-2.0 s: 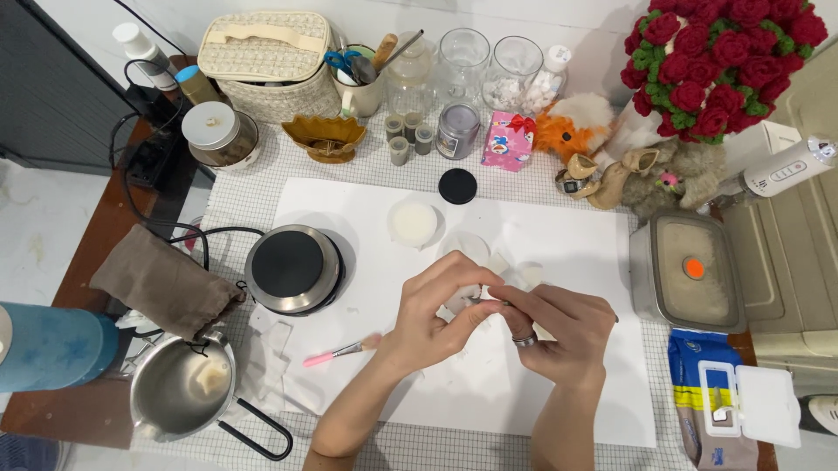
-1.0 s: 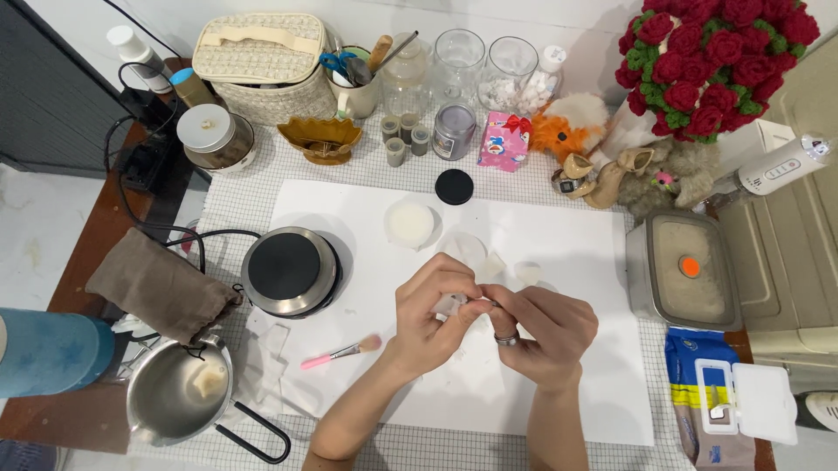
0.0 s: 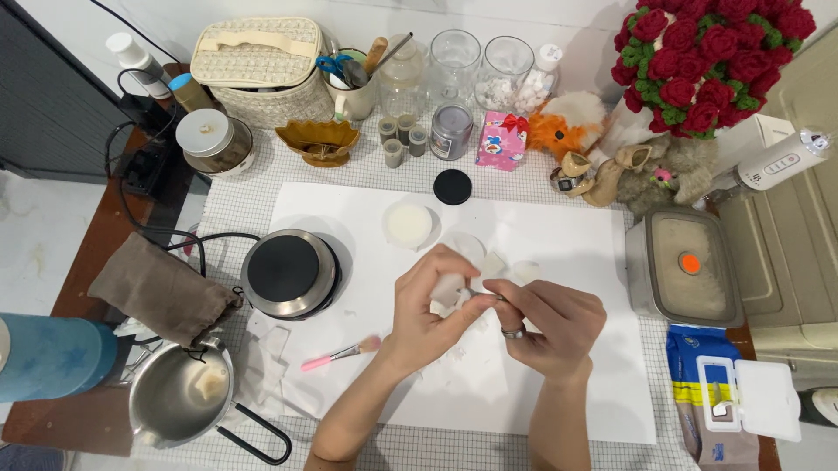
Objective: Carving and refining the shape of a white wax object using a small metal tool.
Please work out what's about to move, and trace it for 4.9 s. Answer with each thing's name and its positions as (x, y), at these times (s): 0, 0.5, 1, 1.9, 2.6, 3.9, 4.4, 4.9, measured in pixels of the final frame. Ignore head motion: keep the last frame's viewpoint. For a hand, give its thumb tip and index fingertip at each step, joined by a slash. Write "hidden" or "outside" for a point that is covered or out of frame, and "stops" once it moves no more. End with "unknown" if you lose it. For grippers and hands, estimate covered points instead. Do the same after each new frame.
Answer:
large white wax piece: (448, 290) (452, 292) (451, 288) (447, 300) (447, 298) (447, 302) (447, 293) (453, 307)
double-ended metal carving tool: (530, 302) (540, 307) (540, 306) (542, 305) (539, 304) (523, 307) (506, 310) (514, 319)
left hand: (496, 294)/(475, 276) (495, 300)/(484, 267) (493, 296)/(476, 262) (496, 301)/(482, 287) (493, 298)/(483, 290) (480, 300)/(472, 288) (461, 297)/(465, 267) (476, 327)/(469, 283)
right hand: (501, 293)/(496, 294) (502, 298)/(495, 301) (504, 298)/(496, 302) (506, 293)/(498, 299) (506, 294)/(497, 300) (488, 297)/(481, 295) (477, 307)/(468, 297) (478, 320)/(474, 310)

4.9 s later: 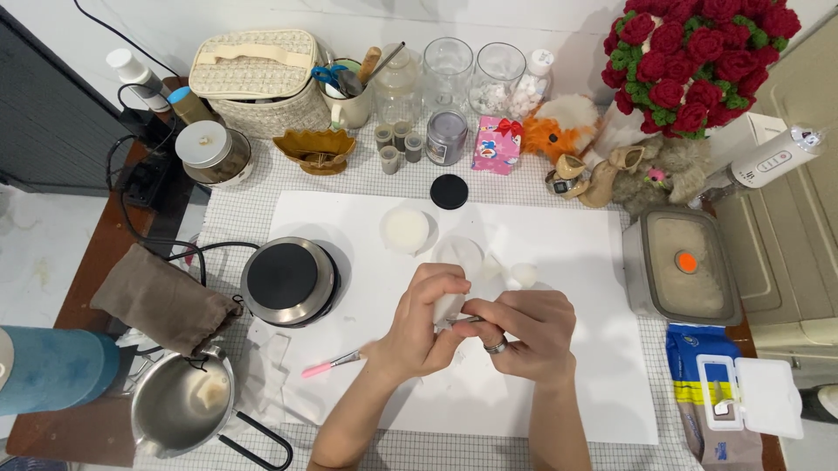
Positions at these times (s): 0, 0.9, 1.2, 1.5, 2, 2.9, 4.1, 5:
large white wax piece: (448, 307) (428, 317) (426, 307) (433, 305) (436, 289) (442, 261) (434, 270) (481, 290)
double-ended metal carving tool: (508, 318) (493, 310) (524, 300) (558, 305) (568, 301) (527, 314) (539, 270) (549, 300)
small white wax wedge: (491, 268) (491, 268) (491, 268) (491, 268) (491, 268) (491, 268) (495, 270) (515, 264)
left hand: (470, 326)/(463, 283) (467, 308)/(451, 302) (464, 293)/(465, 290) (461, 294)/(464, 296) (460, 289)/(473, 282) (436, 271)/(471, 252) (429, 271)/(456, 259) (486, 319)/(474, 254)
right hand: (472, 320)/(469, 310) (461, 307)/(462, 297) (479, 291)/(481, 282) (529, 291)/(527, 285) (532, 290)/(532, 282) (482, 296)/(495, 275) (502, 275)/(501, 259) (508, 282)/(517, 251)

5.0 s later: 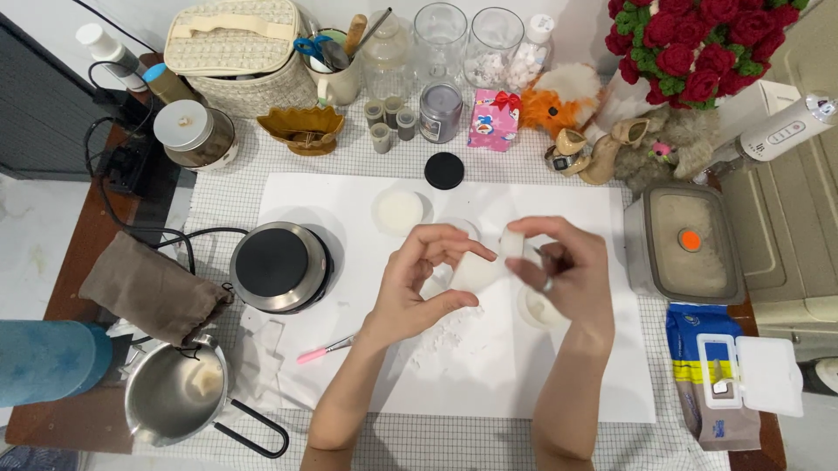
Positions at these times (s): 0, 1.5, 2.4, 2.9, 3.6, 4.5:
large white wax piece: (475, 272) (472, 284) (472, 293) (475, 277) (469, 242) (483, 252)
double-ended metal carving tool: (547, 281) (540, 332) (542, 331) (541, 317) (523, 293) (527, 296)
small white wax wedge: (512, 245) (497, 311) (495, 323) (499, 307) (497, 251) (511, 264)
left hand: (480, 303)/(468, 235) (457, 299)/(494, 245) (469, 328)/(477, 265) (463, 292)/(480, 247) (445, 232)/(473, 222) (455, 245)/(480, 225)
right hand: (505, 263)/(514, 230) (500, 287)/(494, 301) (510, 303)/(498, 307) (491, 311)/(501, 278) (473, 259)/(493, 227) (483, 270)/(496, 236)

